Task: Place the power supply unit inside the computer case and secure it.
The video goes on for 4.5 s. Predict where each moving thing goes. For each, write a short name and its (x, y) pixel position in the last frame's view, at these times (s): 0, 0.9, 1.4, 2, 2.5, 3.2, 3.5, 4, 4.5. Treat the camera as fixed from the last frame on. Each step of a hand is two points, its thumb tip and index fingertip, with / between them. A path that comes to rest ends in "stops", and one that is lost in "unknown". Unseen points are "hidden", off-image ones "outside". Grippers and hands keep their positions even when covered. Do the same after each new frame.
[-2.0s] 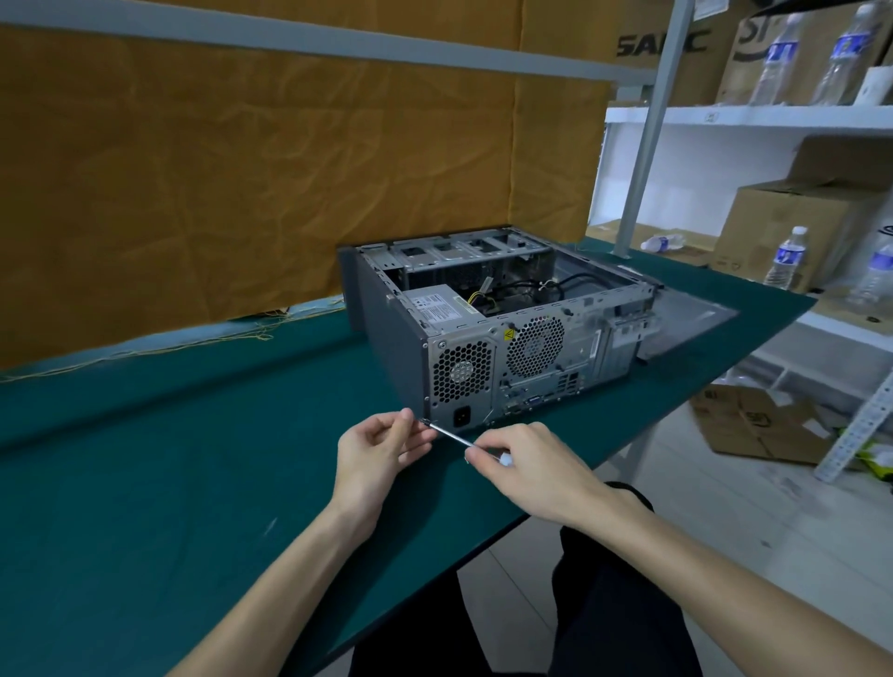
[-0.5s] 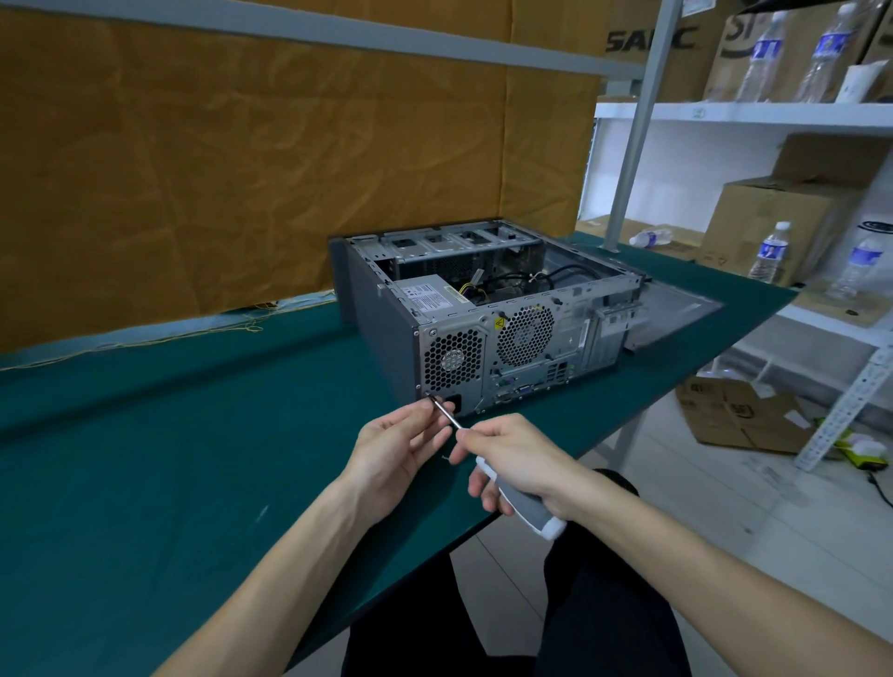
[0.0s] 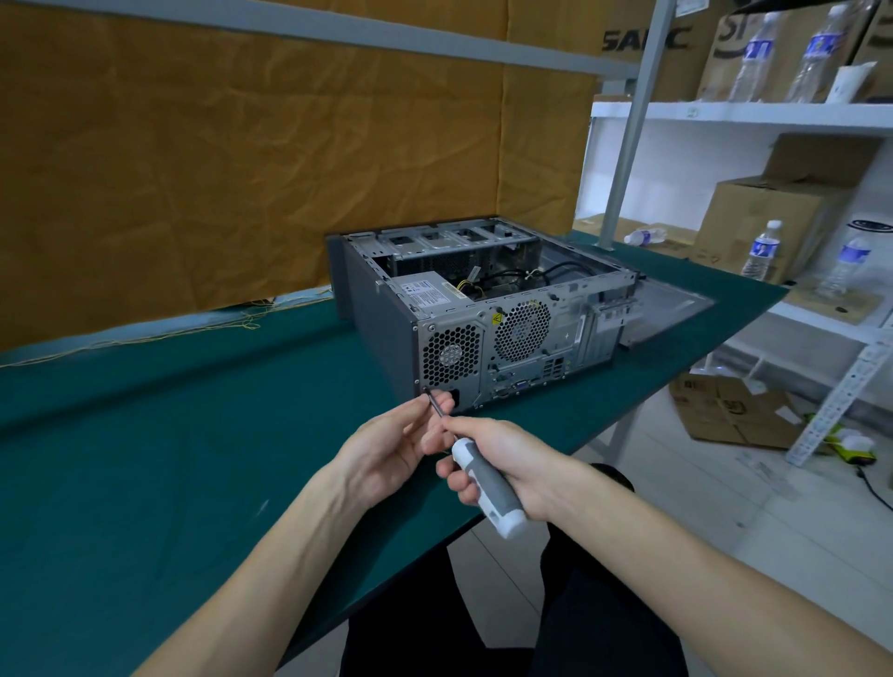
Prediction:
gray and white screwdriver: (469, 456) (480, 455) (486, 454) (482, 451) (480, 447) (479, 447) (475, 438) stops
left hand: (429, 399)/(449, 399) (435, 397)/(452, 398) (436, 398)/(448, 400) (439, 402)/(449, 402) (440, 400)/(456, 397) (413, 392)/(427, 406) (420, 394)/(403, 372) (422, 393)/(404, 371) (436, 432)/(431, 427)
right hand: (429, 422)/(429, 453) (462, 432)/(452, 462) (474, 432)/(470, 462) (468, 470)/(499, 455) (475, 459)/(491, 446) (466, 449)/(483, 448) (465, 440)/(474, 454) (460, 439)/(479, 456) (444, 448)/(460, 459)

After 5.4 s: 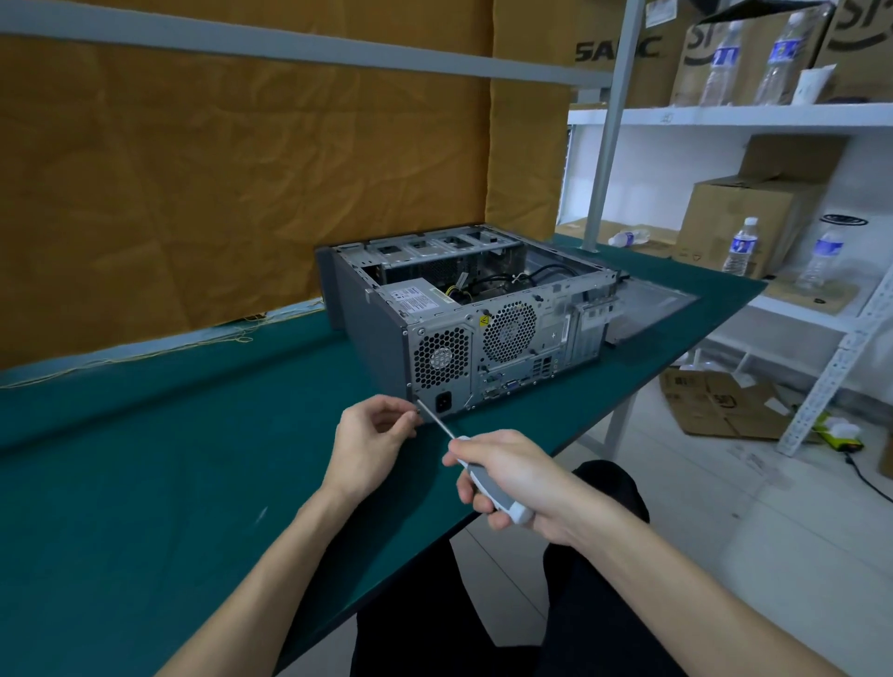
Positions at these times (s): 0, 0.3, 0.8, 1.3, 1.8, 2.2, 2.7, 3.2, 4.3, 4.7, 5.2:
gray and white screwdriver: (473, 468) (487, 453) (488, 467) (500, 463) (531, 448) (526, 439) (524, 432) stops
small screw: hidden (421, 398) (416, 403) (433, 393) (475, 385) (477, 380) (481, 385) (484, 383) (476, 375) stops
left hand: (411, 415)/(415, 417) (405, 399)/(415, 396) (419, 393)/(430, 393) (433, 392)/(443, 392) (476, 389)/(487, 391) (478, 389)/(486, 386) (483, 385)/(495, 382) (485, 381)/(495, 381) (490, 392)/(502, 389) stops
right hand: (449, 446)/(447, 464) (466, 453)/(467, 468) (465, 467)/(469, 477) (479, 458)/(480, 470) (513, 443)/(520, 467) (506, 430)/(513, 455) (500, 431)/(523, 434) (520, 441)/(544, 426) (507, 424)/(526, 436) (509, 426)/(527, 429) (513, 445)/(537, 427)

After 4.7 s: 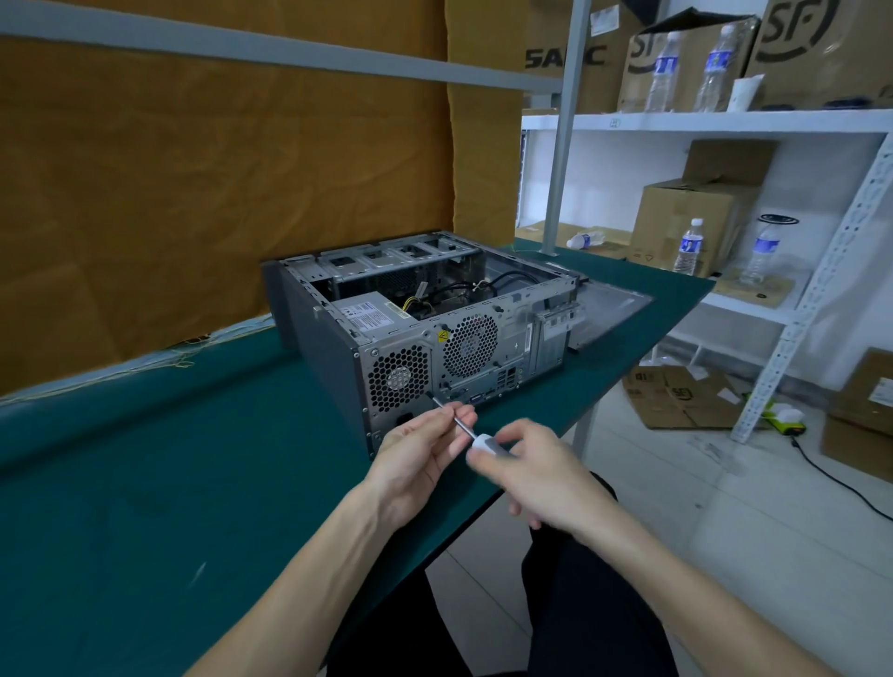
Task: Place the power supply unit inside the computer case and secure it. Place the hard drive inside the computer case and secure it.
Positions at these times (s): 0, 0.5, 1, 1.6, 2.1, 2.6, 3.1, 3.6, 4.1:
gray and white screwdriver: (487, 445) (488, 447) (488, 444) (522, 446) (539, 438) (606, 324) (558, 318) (550, 332) (550, 332)
left hand: (450, 412)/(464, 407) (450, 408)/(461, 410) (450, 406)/(460, 411) (427, 395)/(415, 371) (423, 404)/(401, 328) (515, 281)/(500, 263) (475, 246)/(469, 241) stops
right hand: (473, 448)/(492, 450) (478, 468)/(503, 447) (477, 446)/(497, 451) (508, 430)/(499, 466) (531, 423)/(521, 451) (607, 317)/(603, 335) (552, 308)/(562, 316) (541, 273)/(566, 264) (543, 279)/(566, 262)

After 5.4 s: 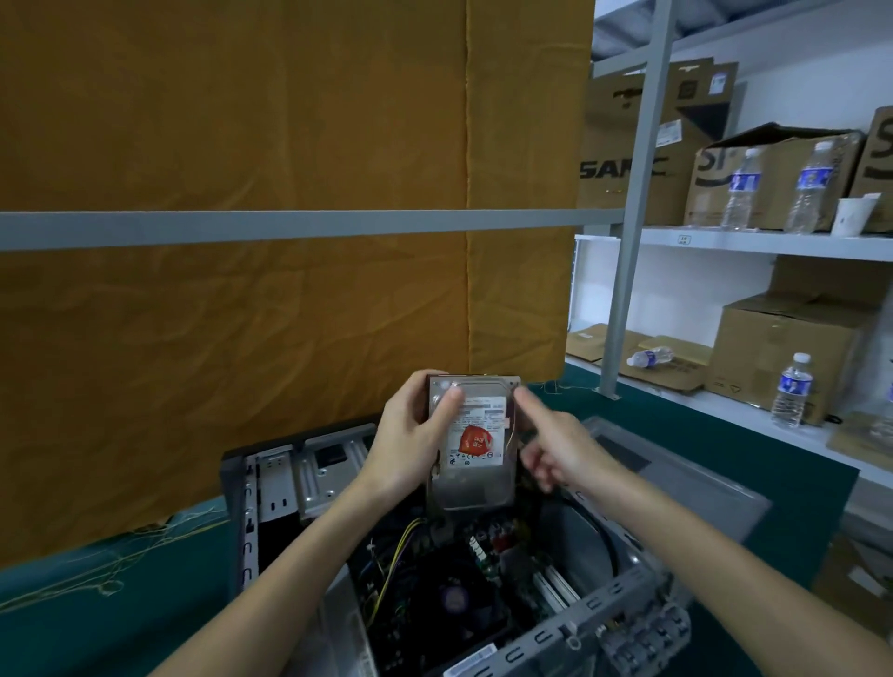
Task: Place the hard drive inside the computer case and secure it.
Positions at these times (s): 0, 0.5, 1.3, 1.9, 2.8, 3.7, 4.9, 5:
hard drive with red and white label: (474, 441) (486, 430) (490, 439) (487, 439) (516, 492) (495, 491) (488, 464) (488, 463)
left hand: (462, 386)/(463, 384) (441, 383)/(437, 372) (467, 415)/(471, 426) (460, 431)/(481, 450) (465, 492)/(486, 508) (466, 492)/(473, 494) (507, 444)/(483, 444) (518, 475)/(496, 444)
right hand: (510, 391)/(498, 437) (499, 442)/(477, 429) (504, 400)/(509, 402) (490, 459)/(497, 441) (543, 522)/(546, 483) (505, 531)/(533, 464) (567, 435)/(579, 452) (580, 480)/(602, 484)

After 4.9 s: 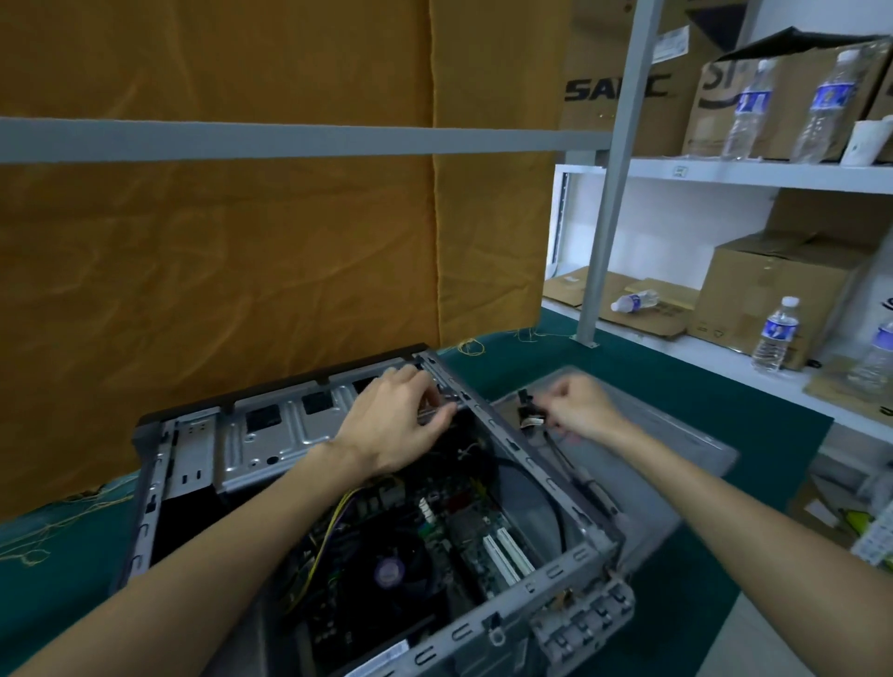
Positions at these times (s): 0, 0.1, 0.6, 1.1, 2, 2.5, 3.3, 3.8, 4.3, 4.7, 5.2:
gray and white screwdriver: (583, 479) (583, 479) (598, 484) (498, 378) (462, 343) (402, 362) (380, 364) (383, 367) (395, 306) (369, 296) (351, 312)
hard drive with red and white label: (444, 423) (443, 423) (435, 426) (421, 443) stops
small screw: hidden hidden hidden hidden (416, 319) (351, 320) (315, 315) (321, 320) (315, 330) (356, 380) (363, 392)
left hand: (457, 405)/(432, 405) (469, 438)/(448, 405) (452, 437)/(452, 408) (427, 383)/(433, 396) (411, 321)/(418, 312) (347, 324)/(346, 316) (316, 312)/(324, 313) (324, 313)/(329, 316) (311, 333)/(317, 333) (369, 393)/(362, 380) (354, 396)/(368, 385)
right hand: (529, 392)/(542, 410) (542, 438)/(565, 442) (562, 465)/(581, 483) (503, 390)/(499, 391) (411, 327)/(417, 337) (390, 367)/(395, 363) (372, 375)/(352, 357) (375, 382)/(367, 357) (407, 302)/(421, 297) (358, 265)/(371, 246) (330, 283)/(338, 252)

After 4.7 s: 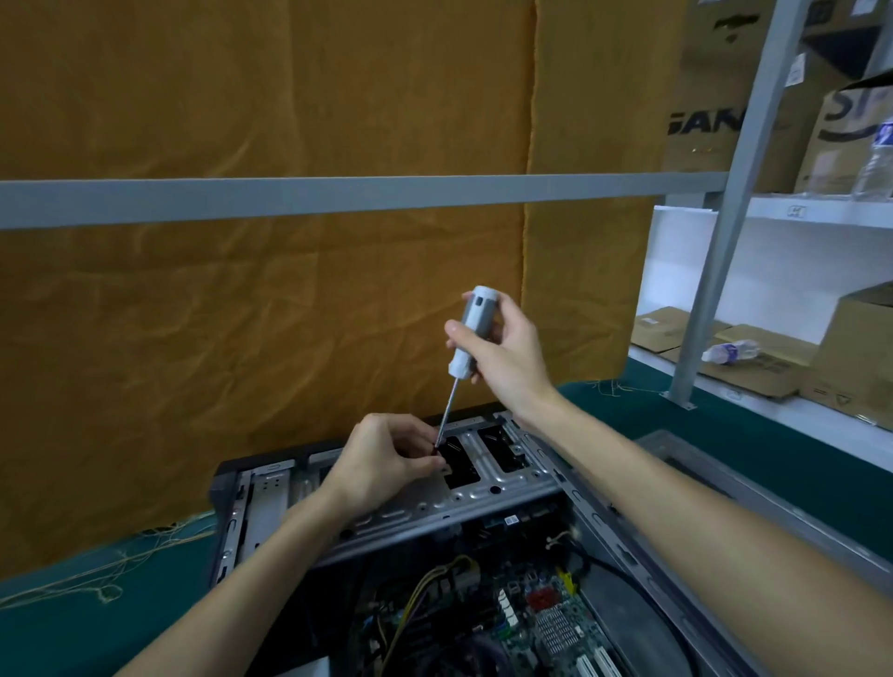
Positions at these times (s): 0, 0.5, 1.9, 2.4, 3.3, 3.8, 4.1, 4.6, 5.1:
gray and white screwdriver: (462, 362) (444, 380) stops
small screw: (437, 448) (444, 463) stops
left hand: (448, 462)/(442, 446) (431, 461)/(446, 450) (478, 533)/(490, 538) (463, 517)/(487, 524) stops
right hand: (449, 323)/(463, 301) (419, 342)/(429, 308) (428, 355)/(429, 341) (413, 358)/(418, 328) (420, 351)/(435, 331) (414, 355)/(419, 324) (413, 359)/(412, 334) (417, 363)/(416, 328) (419, 366)/(415, 327)

